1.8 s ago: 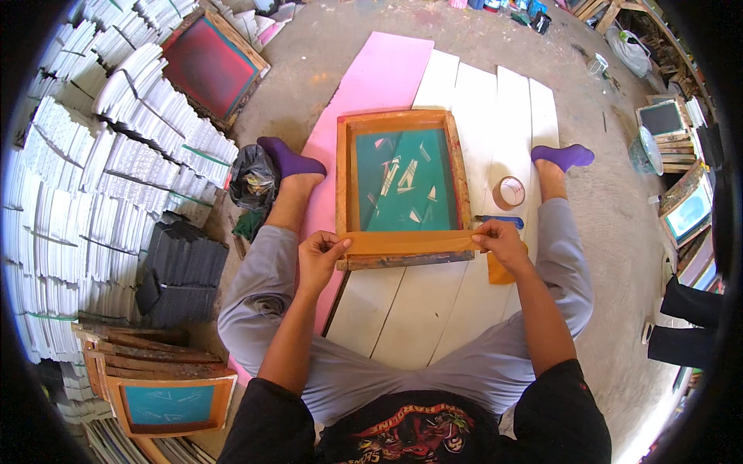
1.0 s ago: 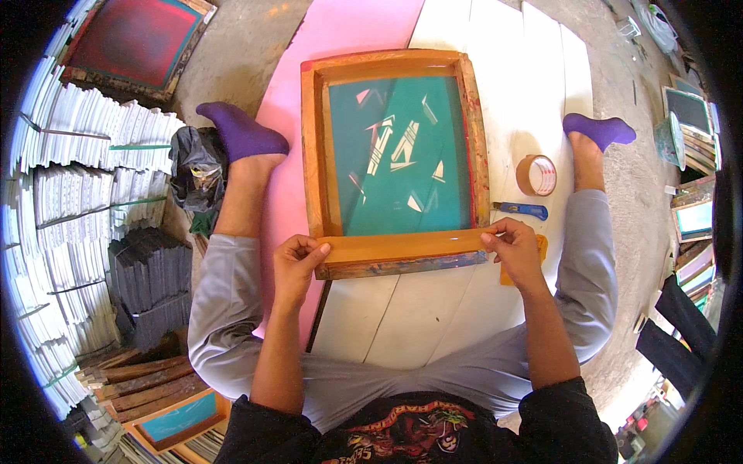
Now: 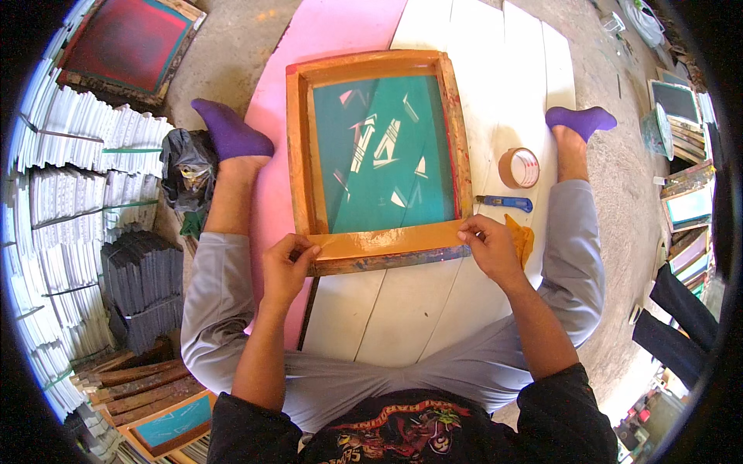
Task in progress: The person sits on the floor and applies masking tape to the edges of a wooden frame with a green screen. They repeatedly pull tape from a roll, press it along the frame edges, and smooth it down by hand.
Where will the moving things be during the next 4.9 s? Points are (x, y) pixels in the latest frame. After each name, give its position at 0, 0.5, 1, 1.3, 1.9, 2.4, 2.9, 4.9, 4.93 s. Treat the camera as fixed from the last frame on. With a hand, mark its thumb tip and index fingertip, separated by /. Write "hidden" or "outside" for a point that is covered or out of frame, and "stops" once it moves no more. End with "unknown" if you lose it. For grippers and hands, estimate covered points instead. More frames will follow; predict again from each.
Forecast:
strip of brown tape: (389, 241) (390, 247) (389, 251) (390, 251) (388, 253) (389, 253) (390, 258) (390, 241) (390, 241)
left hand: (316, 247)/(307, 248) (319, 256)/(314, 250) (322, 259)/(318, 255) (321, 260)/(319, 255) (323, 259)/(320, 255) (324, 259)/(321, 254) (342, 267)/(332, 244) (321, 246)/(326, 236) (320, 246)/(325, 236)
right hand: (464, 233)/(465, 229) (461, 239)/(460, 232) (460, 242)/(460, 237) (460, 242)/(460, 238) (459, 242)/(457, 238) (457, 242)/(457, 237) (448, 265)/(448, 226) (460, 227)/(454, 217) (460, 227)/(454, 218)

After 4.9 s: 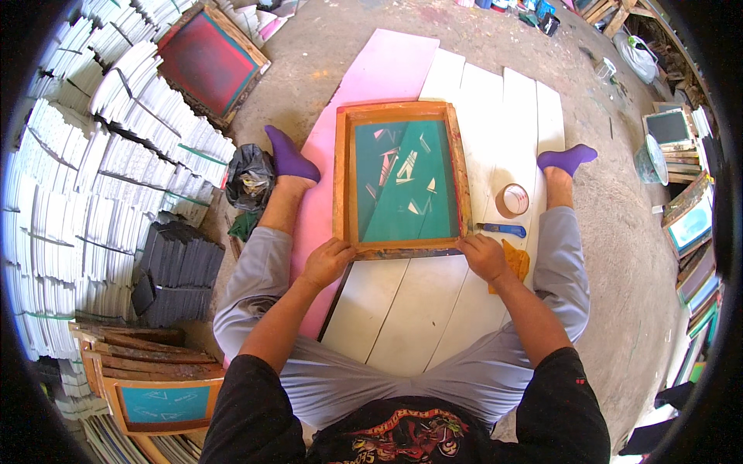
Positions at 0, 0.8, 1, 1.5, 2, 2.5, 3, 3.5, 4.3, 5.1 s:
left hand: (349, 258)/(354, 250) (348, 265)/(352, 256) (347, 266)/(354, 254) (397, 246)/(386, 223) (407, 250)/(382, 218) (380, 248)/(361, 222) (385, 252)/(369, 223) (369, 268)/(362, 255) (339, 241)/(334, 228) (342, 240)/(333, 228)
right hand: (465, 250)/(460, 242) (469, 258)/(461, 246) (475, 265)/(463, 247) (444, 238)/(450, 212) (424, 242)/(436, 207) (443, 254)/(452, 222) (422, 261)/(432, 225) (444, 264)/(450, 248) (354, 278)/(362, 256) (432, 255)/(448, 234)

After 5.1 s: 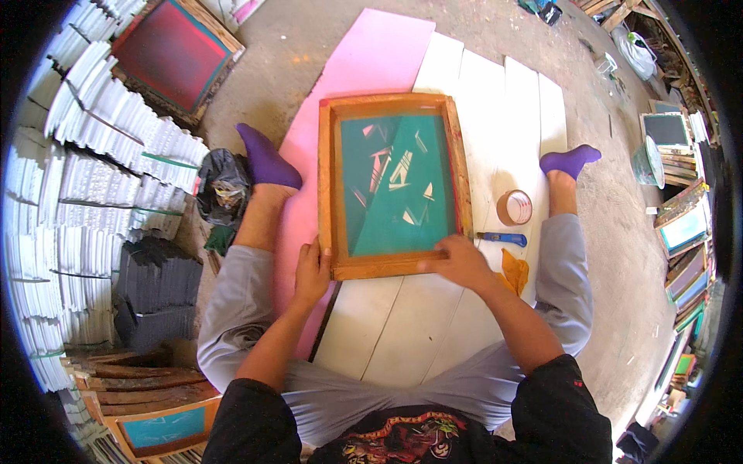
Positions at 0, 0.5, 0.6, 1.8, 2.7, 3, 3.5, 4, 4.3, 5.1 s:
wooden frame with green screen: (395, 186) (394, 183) (393, 188) (400, 192) (387, 208) (391, 214) stops
roll of brown tape: (514, 208) (514, 208) (514, 208) (514, 208) (514, 208) (497, 201) (451, 287) (447, 343) (455, 370) (447, 360)
strip of brown tape: (392, 266) (366, 259) (357, 258) (307, 199) (299, 208) (305, 212) stops
left hand: (329, 250)/(319, 235) (315, 213)/(303, 194) (311, 204)/(299, 184) (312, 186)/(307, 172) (302, 243)/(285, 224) (319, 230)/(308, 218) (419, 234)/(452, 231) (423, 288)/(422, 252) (438, 308)/(434, 271) (438, 306)/(436, 274)
right hand: (428, 266)/(445, 242) (432, 248)/(448, 248) (423, 257)/(437, 257) (425, 261)/(432, 245) (495, 219)/(507, 208) (497, 223)/(500, 213) (470, 294)/(470, 282) (470, 342)/(474, 322) (464, 366)/(463, 353) (462, 349)/(469, 349)

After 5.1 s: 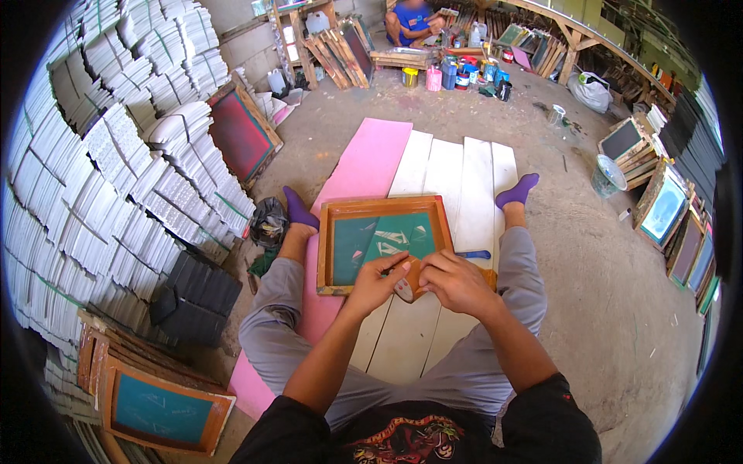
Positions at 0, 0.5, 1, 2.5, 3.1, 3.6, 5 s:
roll of brown tape: (411, 280) (406, 295) (403, 302) (399, 293) (387, 289) (380, 290) (476, 283)
long strip of brown tape: hidden hidden hidden (380, 300) (370, 299) (366, 302) (396, 301)
left hand: (407, 264)/(407, 254) (399, 278)/(405, 287) (402, 315)/(398, 307) (375, 296)/(375, 301) (362, 298)/(364, 304) (360, 298)/(362, 302) (325, 304)/(323, 306)
right hand: (427, 288)/(429, 282) (435, 303)/(431, 298) (407, 318)/(401, 305) (409, 311)/(408, 289) (396, 307)/(390, 287) (390, 307)/(383, 285) (471, 288)/(475, 284)

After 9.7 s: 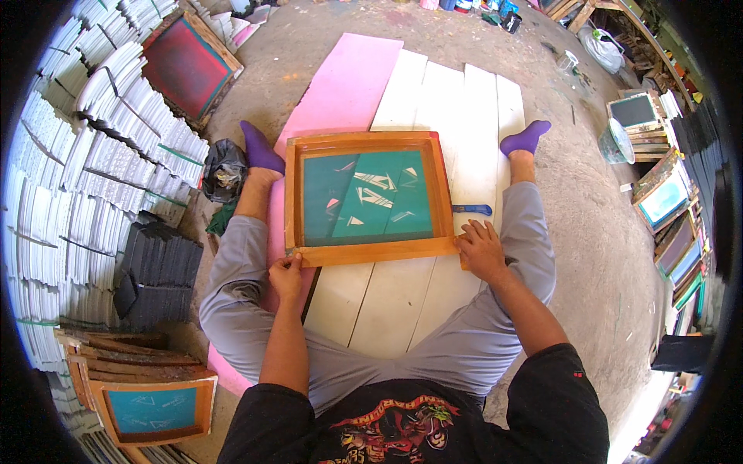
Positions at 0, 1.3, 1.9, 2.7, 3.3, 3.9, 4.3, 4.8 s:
roll of brown tape: (470, 248) (466, 239) (466, 239) (466, 239) (473, 239) (467, 252) (480, 208) (482, 174)
blue utility knife: (471, 209) (458, 253) (452, 255) (450, 271) (475, 227) (476, 239) (492, 210) (472, 195)
long strip of brown tape: (376, 252) (370, 252) (369, 251) (370, 249) (374, 252) (369, 256) (355, 258) (364, 257)
right hand: (461, 252)/(459, 241) (459, 261)/(461, 245) (452, 268)/(452, 248) (455, 283)/(453, 266) (469, 240)/(479, 237) (474, 257)/(482, 249) (481, 220)/(487, 211) (467, 200)/(478, 187)

